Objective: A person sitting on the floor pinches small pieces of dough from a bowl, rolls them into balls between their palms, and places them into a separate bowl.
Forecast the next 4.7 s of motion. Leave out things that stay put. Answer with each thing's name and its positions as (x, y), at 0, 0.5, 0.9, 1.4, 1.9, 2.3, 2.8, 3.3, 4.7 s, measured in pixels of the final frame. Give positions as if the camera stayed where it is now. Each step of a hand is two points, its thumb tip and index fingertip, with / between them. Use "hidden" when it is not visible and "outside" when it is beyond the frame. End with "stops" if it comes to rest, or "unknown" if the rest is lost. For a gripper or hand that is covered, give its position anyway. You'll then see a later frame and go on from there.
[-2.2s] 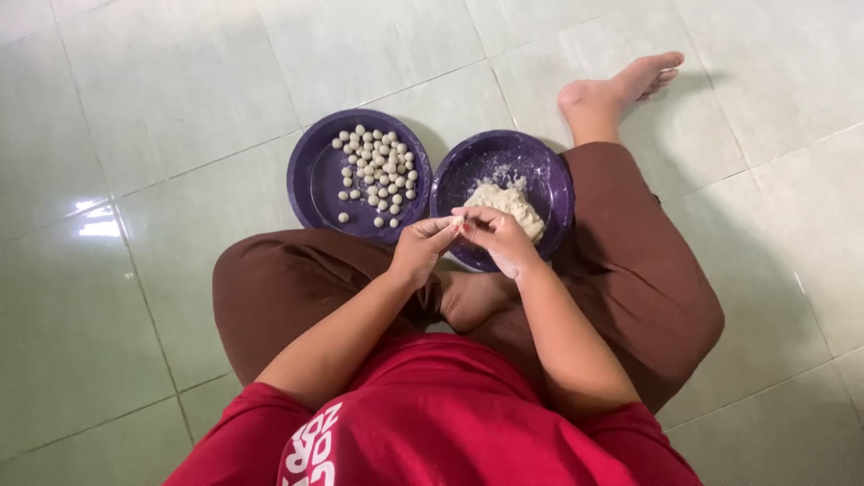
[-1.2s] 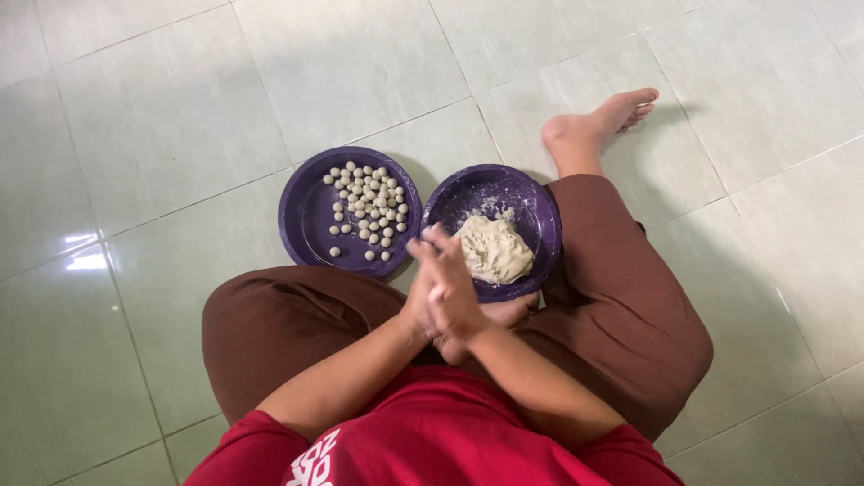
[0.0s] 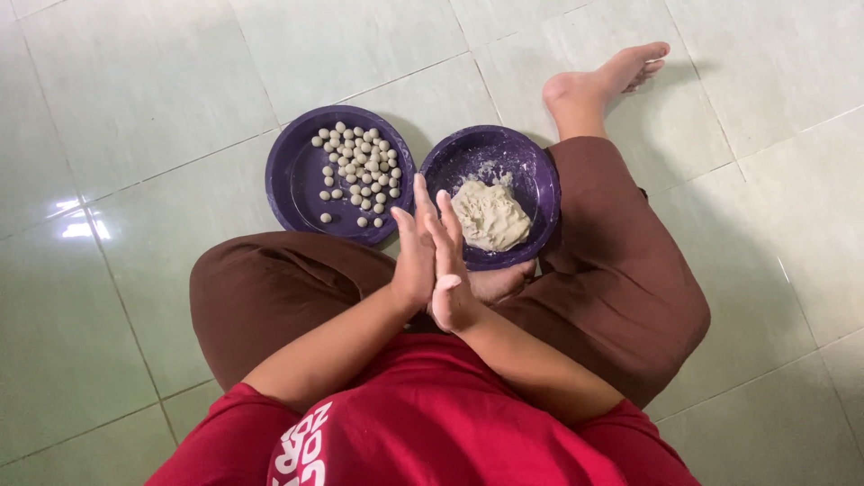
left hand: (397, 211)/(418, 176) (418, 217)/(439, 183) (422, 215)/(441, 179) (430, 227)/(451, 195) (415, 223)/(441, 185) (416, 218)/(438, 181) (419, 219)/(441, 184) (426, 224)/(446, 193) (349, 190)/(379, 188)
right hand: (479, 244)/(456, 182) (490, 246)/(467, 171) (485, 244)/(461, 175) (481, 256)/(457, 190) (481, 260)/(455, 192) (467, 262)/(443, 199) (478, 249)/(453, 191) (489, 236)/(460, 173) (476, 192)/(475, 167)

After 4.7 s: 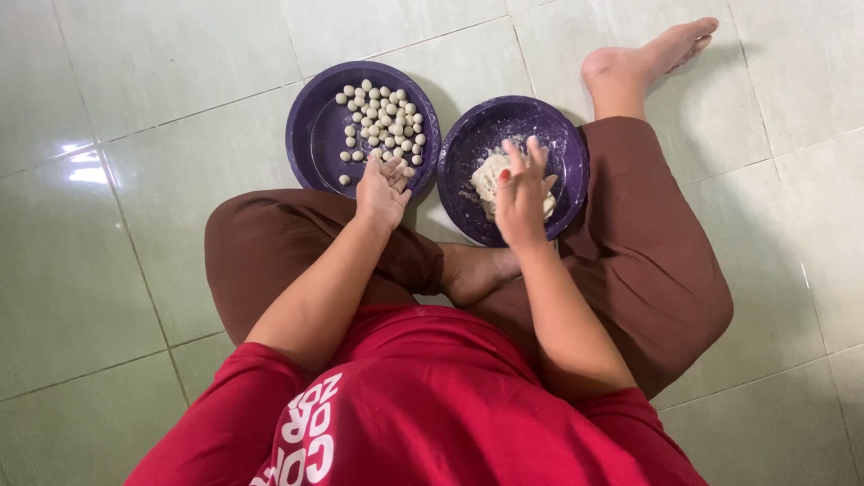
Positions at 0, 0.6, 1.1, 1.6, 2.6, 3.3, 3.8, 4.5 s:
small dough piece: hidden hidden hidden (465, 208) hidden hidden (435, 214) (433, 219)
left hand: (367, 154)/(397, 155) (401, 161)/(418, 166) (414, 166)/(426, 171) (426, 168)/(450, 179) (418, 176)/(446, 186) (427, 175)/(452, 187) (424, 171)/(459, 184) (420, 165)/(464, 177)
right hand: (504, 164)/(504, 139) (487, 211)/(492, 187) (500, 202)/(499, 196) (478, 214)/(470, 202) (460, 212)/(462, 188) (490, 205)/(492, 204) (445, 215)/(440, 208) (439, 224)/(438, 212)

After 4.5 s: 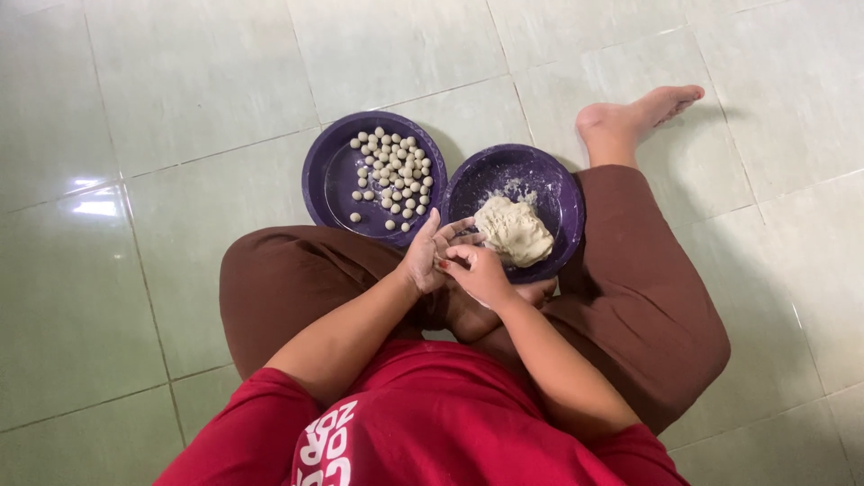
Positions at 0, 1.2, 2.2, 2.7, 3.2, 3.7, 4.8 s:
small dough piece: (440, 259) hidden hidden hidden (486, 284) hidden (476, 283)
left hand: (429, 208)/(471, 220) (460, 236)/(452, 199) (456, 233)/(487, 200) (476, 245)/(482, 201) (468, 237)/(491, 198) (462, 253)/(467, 200) (466, 255)/(474, 211)
right hand: (446, 265)/(445, 252) (478, 282)/(449, 208) (500, 302)/(464, 216) (516, 293)/(480, 204) (530, 279)/(497, 206) unknown

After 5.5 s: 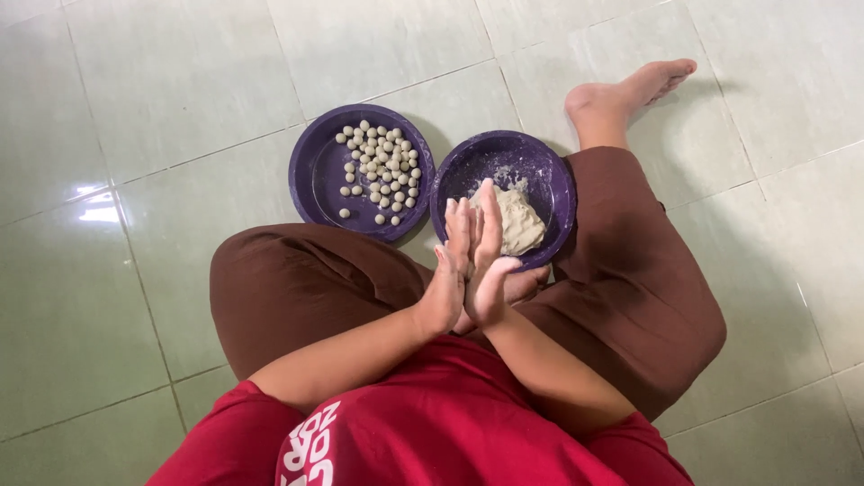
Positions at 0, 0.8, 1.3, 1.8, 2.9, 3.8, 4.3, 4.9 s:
small dough piece: (468, 271) (468, 265) (466, 258) (464, 253) hidden hidden hidden hidden
small dough piece: hidden hidden hidden hidden hidden (493, 214) (434, 235) (435, 229)
left hand: (459, 245)/(466, 198) (439, 236)/(465, 189) (434, 219)/(458, 175) (439, 205)/(466, 188) (395, 185)/(406, 188) (442, 215)/(440, 216) (423, 197)/(449, 204) (425, 206)/(447, 206)
right hand: (515, 246)/(487, 187) (527, 242)/(495, 188) (504, 249)/(478, 190) (480, 240)/(467, 180) (485, 222)/(491, 201) (492, 221)/(490, 218) (433, 241)/(434, 230) (436, 248)/(431, 246)

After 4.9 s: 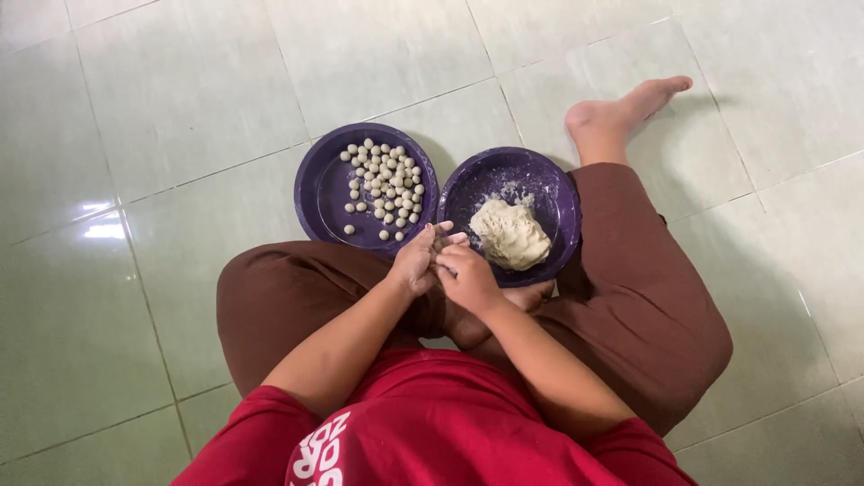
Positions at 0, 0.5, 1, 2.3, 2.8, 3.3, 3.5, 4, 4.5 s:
left hand: (427, 223)/(448, 222) (435, 228)/(472, 231) (443, 237)/(457, 213) (461, 259)/(460, 215) (448, 250)/(448, 202) (447, 251)/(455, 206) (461, 248)/(452, 200) (483, 251)/(462, 204) (469, 259)/(461, 215)
right hand: (438, 265)/(433, 262) (468, 261)/(448, 216) (491, 268)/(463, 213) unknown

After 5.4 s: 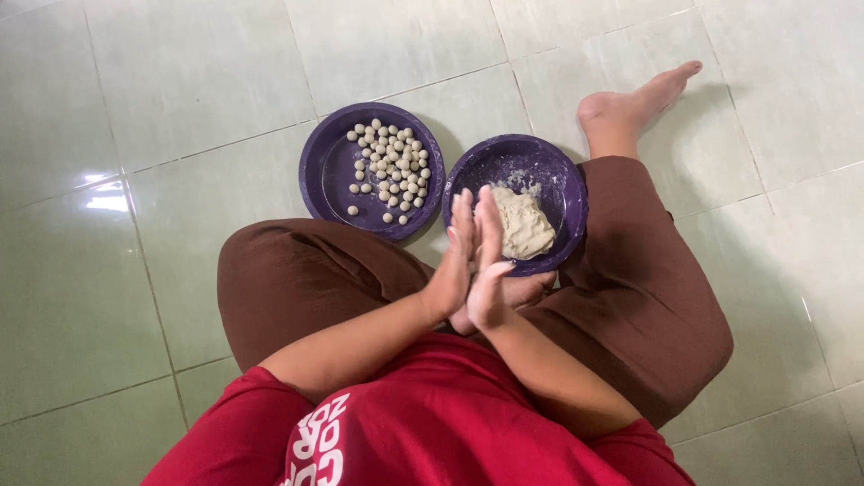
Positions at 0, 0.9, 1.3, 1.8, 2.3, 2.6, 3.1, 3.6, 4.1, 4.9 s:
left hand: (470, 234)/(468, 194) (460, 227)/(459, 187) (467, 228)/(461, 191) (440, 225)/(464, 212) (387, 178)/(407, 173) (405, 190)/(425, 191) (455, 220)/(457, 222) (458, 233)/(462, 227) (458, 232)/(460, 227) (455, 239)/(459, 232)

